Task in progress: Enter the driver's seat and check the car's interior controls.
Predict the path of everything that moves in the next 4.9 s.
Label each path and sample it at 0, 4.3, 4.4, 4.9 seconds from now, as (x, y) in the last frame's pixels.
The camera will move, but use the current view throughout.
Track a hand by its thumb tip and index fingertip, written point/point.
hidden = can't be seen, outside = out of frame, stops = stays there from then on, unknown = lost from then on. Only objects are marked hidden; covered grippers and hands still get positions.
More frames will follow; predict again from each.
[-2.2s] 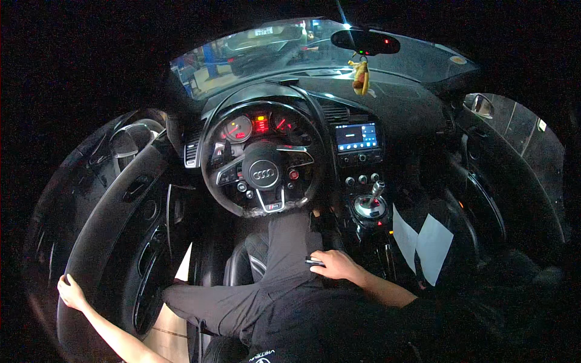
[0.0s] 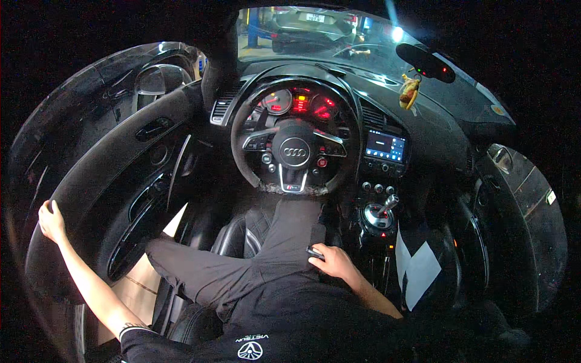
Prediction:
black car key fob: (315, 252) (334, 260) (328, 276) (333, 257)
right hand: (311, 260)/(314, 248) (339, 269)/(332, 260) (333, 281)/(326, 272) (328, 264)/(324, 259)

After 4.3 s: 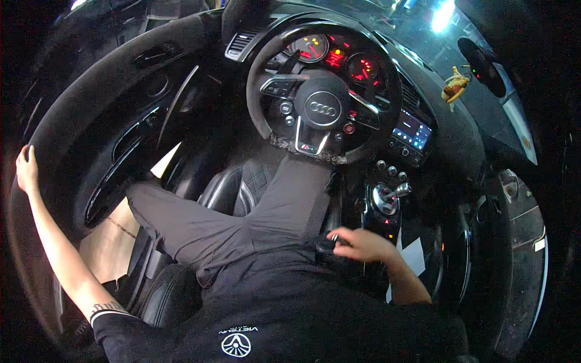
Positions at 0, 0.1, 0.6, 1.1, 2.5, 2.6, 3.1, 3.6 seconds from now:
black car key fob: (334, 239) (323, 254) (332, 233) stops
right hand: (338, 250)/(332, 237) (328, 261)/(322, 249) (326, 241)/(322, 234) stops

